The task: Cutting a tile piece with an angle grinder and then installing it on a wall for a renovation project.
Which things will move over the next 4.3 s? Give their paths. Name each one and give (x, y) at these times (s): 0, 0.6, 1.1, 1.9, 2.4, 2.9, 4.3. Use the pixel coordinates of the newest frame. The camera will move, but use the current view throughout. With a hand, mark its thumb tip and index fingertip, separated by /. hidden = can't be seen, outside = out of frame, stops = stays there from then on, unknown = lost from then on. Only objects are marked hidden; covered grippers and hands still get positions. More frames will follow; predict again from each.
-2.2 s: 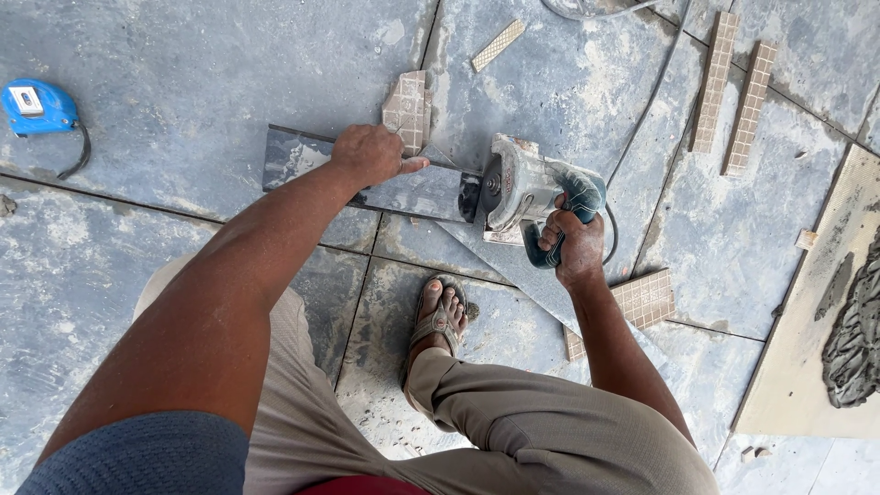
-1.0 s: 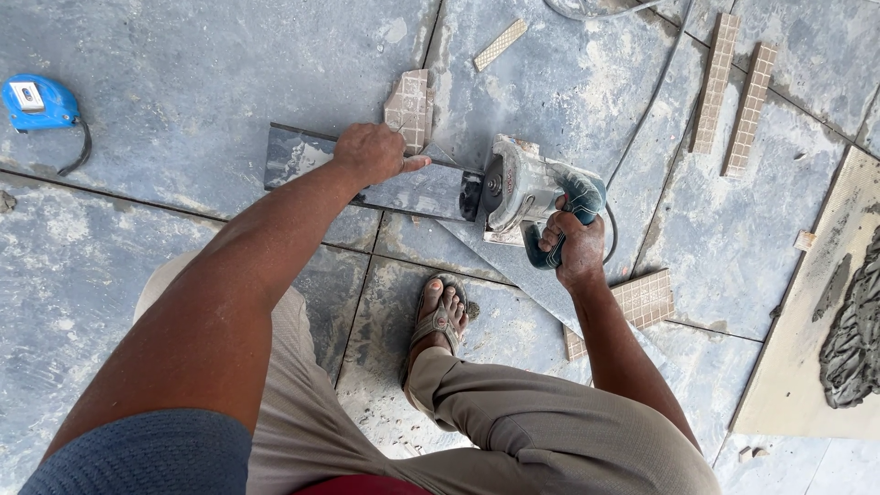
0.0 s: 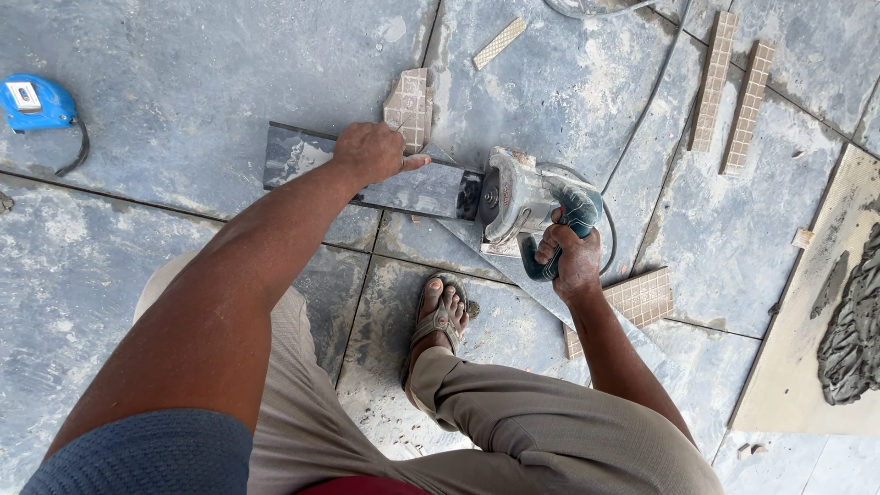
handheld electric tile cutter (grinder): (535, 209) (536, 211) (535, 199) (539, 185) (539, 191) (536, 207) (539, 186)
right hand: (552, 231)/(553, 217) (554, 234)/(555, 220) (554, 221)/(554, 207) (554, 205)/(557, 190) (555, 214)/(557, 199) (554, 228)/(555, 213) (555, 207)/(557, 193)

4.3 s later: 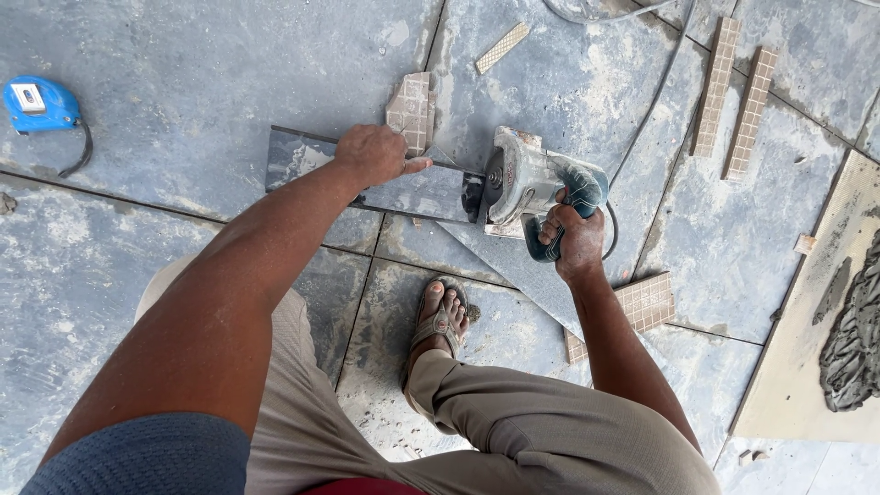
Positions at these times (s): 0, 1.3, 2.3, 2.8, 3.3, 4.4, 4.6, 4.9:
handheld electric tile cutter (grinder): (540, 190) (536, 213) (539, 185) (539, 188) (540, 207) (533, 216) (534, 224) (533, 234)
right hand: (555, 211)/(558, 197) (552, 234)/(555, 221) (550, 208)/(552, 193) (552, 209)/(553, 192) (552, 226)/(548, 203) (546, 237)/(543, 215) (545, 247)/(540, 218) (553, 259)/(546, 231)

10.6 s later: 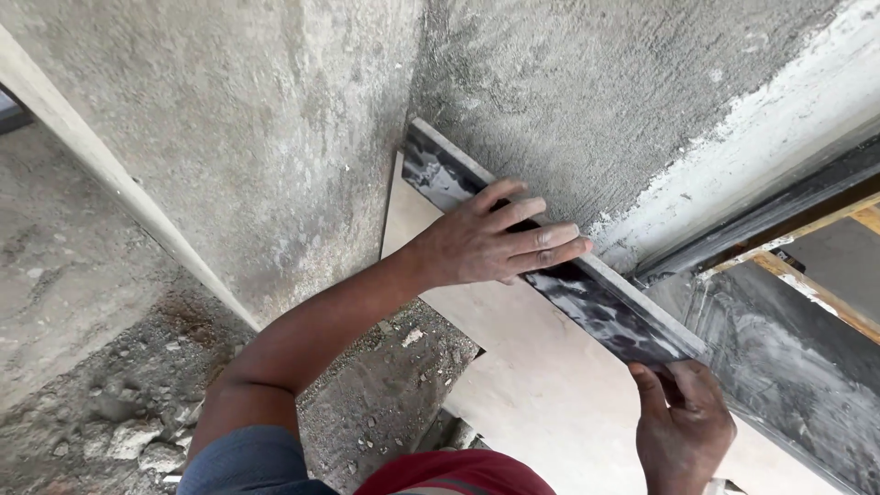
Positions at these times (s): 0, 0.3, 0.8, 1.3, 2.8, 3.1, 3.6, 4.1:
long black tile strip: (550, 258) (533, 235) (523, 226) (492, 205) (493, 188) stops
left hand: (523, 282)/(589, 250) (510, 255)/(569, 221) (499, 254)/(557, 209) (484, 247)/(536, 198) (493, 239)/(538, 187) (492, 241)/(539, 184) (494, 243)/(540, 186) (497, 238)/(544, 179)
right hand: (635, 368)/(654, 362) (623, 337)/(647, 335) (611, 325)/(631, 320) (600, 309)/(611, 312) (597, 287)/(610, 309) (594, 293)/(635, 305) (586, 292)/(636, 295) (593, 293)/(642, 288)

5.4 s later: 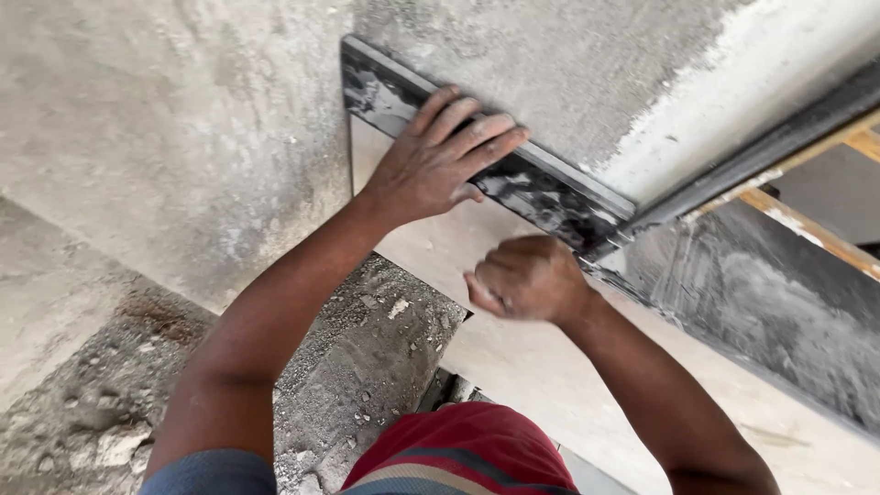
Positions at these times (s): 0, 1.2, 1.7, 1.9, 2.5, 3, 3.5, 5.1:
long black tile strip: (481, 151) (468, 146) (466, 141) (462, 144) (519, 150) (517, 140) (511, 153) (507, 161)
left hand: (480, 198)/(525, 132) (477, 203)/(518, 133) (473, 199)/(501, 126) (465, 198)/(490, 124) (583, 254)/(590, 179) (578, 237)/(583, 189) (594, 235)/(600, 187) (510, 150)/(530, 132)
right hand: (474, 263)/(505, 278) (497, 290)/(526, 296) (818, 362)/(793, 380) (789, 341)/(774, 363) (794, 356)/(778, 371) (741, 372)/(738, 373) (725, 355)/(726, 343) unknown

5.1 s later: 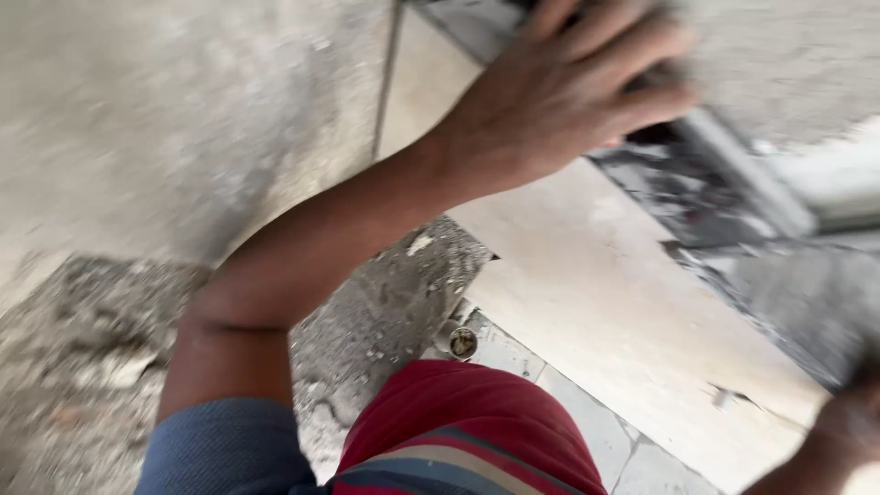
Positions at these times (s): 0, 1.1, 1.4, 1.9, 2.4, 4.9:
long black tile strip: (619, 117) outside outside outside outside outside
left hand: (625, 99)/(673, 79) outside outside outside outside outside

